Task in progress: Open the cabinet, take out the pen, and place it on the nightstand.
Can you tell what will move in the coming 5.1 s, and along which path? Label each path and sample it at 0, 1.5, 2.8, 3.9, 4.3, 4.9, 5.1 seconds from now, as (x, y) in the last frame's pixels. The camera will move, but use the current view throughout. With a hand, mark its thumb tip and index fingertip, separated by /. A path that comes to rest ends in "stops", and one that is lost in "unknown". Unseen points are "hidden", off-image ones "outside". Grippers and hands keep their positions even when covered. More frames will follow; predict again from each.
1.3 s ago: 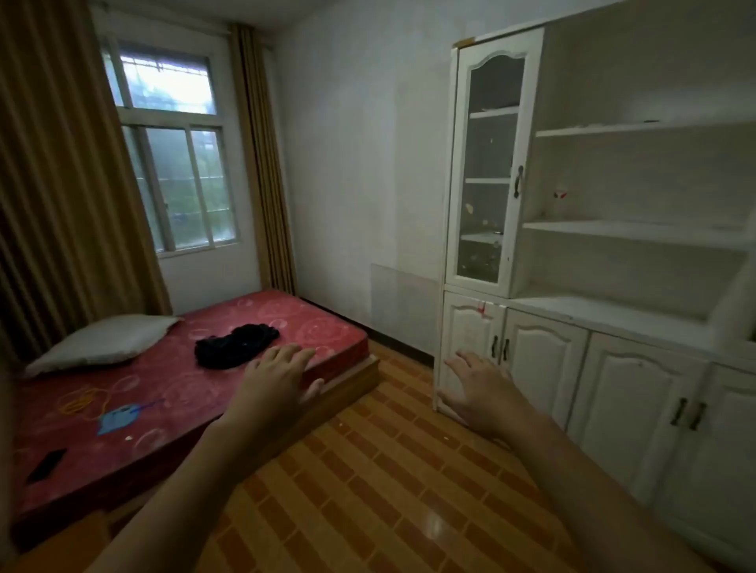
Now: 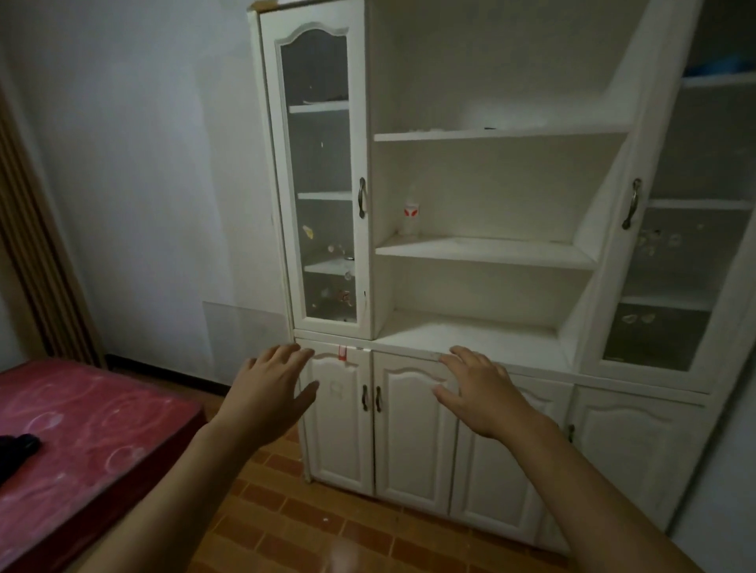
white cabinet door with glass panel: (321, 180) (321, 180) (329, 179) (319, 182) (292, 185) (267, 186) (255, 187)
left hand: (321, 381)/(314, 343) (357, 262)/(352, 250) (363, 207)/(359, 206) (337, 213)/(332, 212) (307, 218)/(302, 218) (279, 245)/(264, 233) (265, 256)/(248, 241)
right hand: (433, 383)/(439, 353) (394, 262)/(397, 252) (387, 246)/(388, 243) (349, 233)/(345, 206) (320, 236)/(316, 203) (278, 241)/(275, 209) (271, 258)/(265, 223)

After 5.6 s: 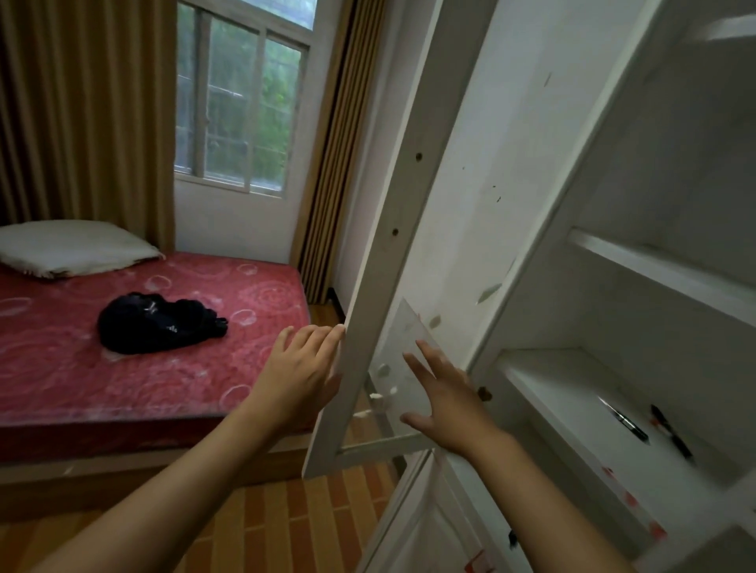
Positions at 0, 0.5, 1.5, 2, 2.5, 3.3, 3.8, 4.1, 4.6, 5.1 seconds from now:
white cabinet door with glass panel: (484, 189) (447, 330) stops
pair of black pens: (513, 539) (513, 539) (513, 539) (513, 539) (517, 517) (492, 521) (480, 522) (478, 519) (474, 525) (469, 518)
left hand: (338, 376)/(336, 329) (377, 433)/(380, 391) (504, 522)/(502, 496) (503, 529)/(503, 511) (483, 510)/(482, 490) (491, 515)/(497, 499) (473, 510)/(472, 498) (475, 506)/(473, 495) stops
right hand: (398, 410)/(408, 346) (437, 480)/(449, 414) (515, 564)/(536, 527) (525, 550)/(551, 542) (509, 529)/(514, 510) (499, 531)/(507, 526) (494, 524)/(495, 515) (497, 519)/(496, 512) (494, 534)/(494, 517) (490, 527)/(492, 507)

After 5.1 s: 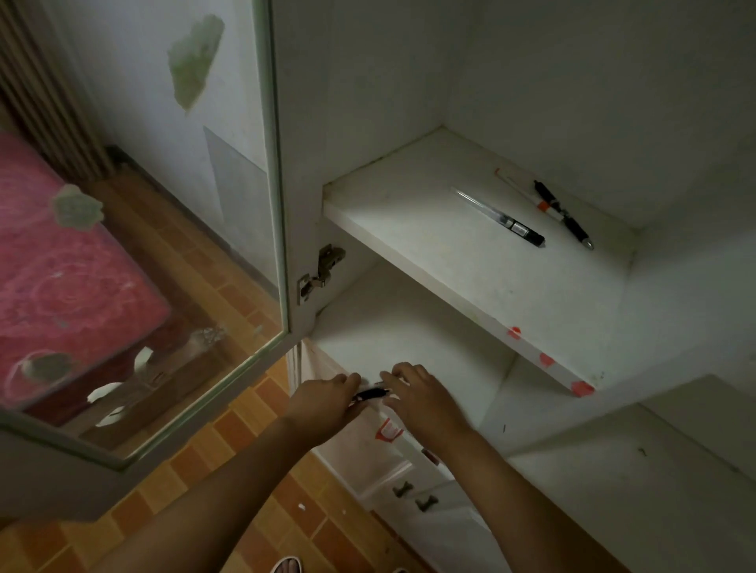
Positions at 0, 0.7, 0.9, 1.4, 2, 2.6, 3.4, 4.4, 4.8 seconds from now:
pair of black pens: (364, 396) (351, 304) (370, 270) (416, 224) (382, 224) (374, 231) (354, 244) (323, 325) (275, 523)
bunch of black, white and clear pens: (534, 215) (534, 215) (534, 215) (522, 208) (501, 201) (472, 221) (446, 265) (446, 310) (412, 432)
left hand: (370, 396)/(358, 380) (356, 313)/(342, 300) (377, 279)/(356, 266) (420, 230)/(394, 222) (389, 228)/(358, 222) (382, 239)/(350, 233) (357, 250)/(330, 248) (329, 347)/(300, 343) (293, 566)/(260, 561)
right hand: (388, 399)/(384, 374) (412, 333)/(415, 276) (444, 291)/(452, 237) (485, 215)/(549, 183) (488, 198)/(516, 199) (484, 233)/(481, 220) (424, 261)/(465, 274) (440, 333)/(480, 337) (415, 494)/(454, 470)

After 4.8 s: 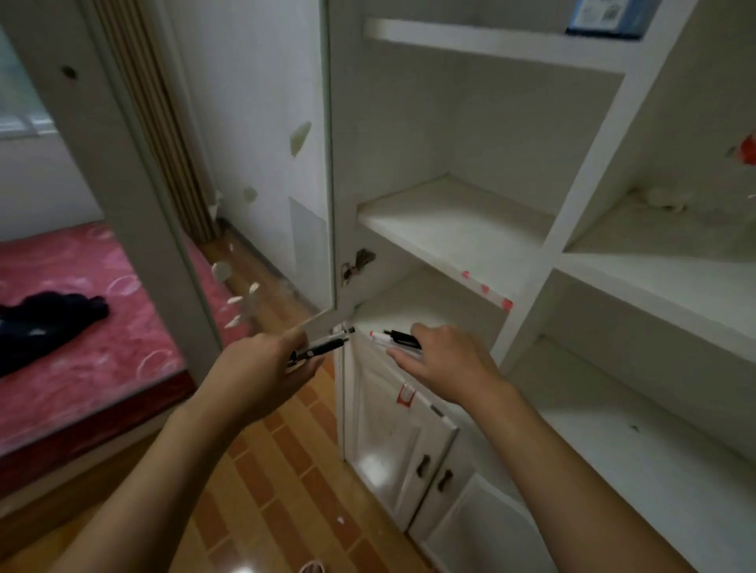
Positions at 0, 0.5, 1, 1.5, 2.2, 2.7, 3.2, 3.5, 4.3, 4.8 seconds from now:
pair of black pens: (314, 347) (120, 507) outside hidden hidden hidden hidden hidden outside outside
bunch of black, white and clear pens: (400, 341) (253, 454) outside hidden hidden hidden hidden hidden outside outside
left hand: (321, 357)/(305, 358) (126, 524)/(98, 526) outside unknown
right hand: (390, 345)/(419, 347) (250, 448)/(286, 427) outside unknown

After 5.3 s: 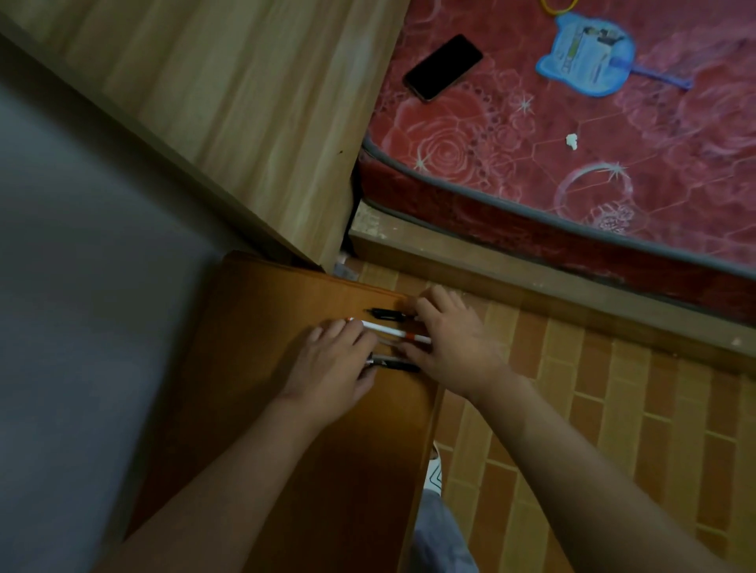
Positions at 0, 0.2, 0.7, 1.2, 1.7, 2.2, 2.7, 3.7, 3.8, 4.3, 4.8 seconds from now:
pair of black pens: (378, 360) (379, 359) (377, 358) (385, 344) (387, 331) (385, 337) (396, 342) (405, 345) (405, 344) (399, 341) (396, 342)
bunch of black, white and clear pens: (396, 326) (395, 328) (382, 336) (389, 326) (397, 317) (392, 318) (401, 322) (415, 323) (414, 323) (405, 320) (405, 319)
left hand: (378, 366)/(377, 345) (367, 365)/(365, 330) (363, 365)/(358, 324) (365, 349)/(367, 306) (363, 335)/(361, 290) (358, 333)/(360, 312) (371, 345)/(375, 308) (385, 350)/(391, 316) (382, 349)/(387, 312) (373, 345)/(377, 302) (366, 343)/(370, 298)
right hand: (399, 342)/(406, 307) (414, 348)/(414, 308) (397, 367)/(398, 319) (411, 354)/(412, 312) (427, 343)/(436, 302) (410, 346)/(417, 307) (421, 358)/(429, 312) (441, 348)/(441, 335) (437, 348)/(441, 330) (422, 354)/(430, 310) (425, 358)/(435, 307)

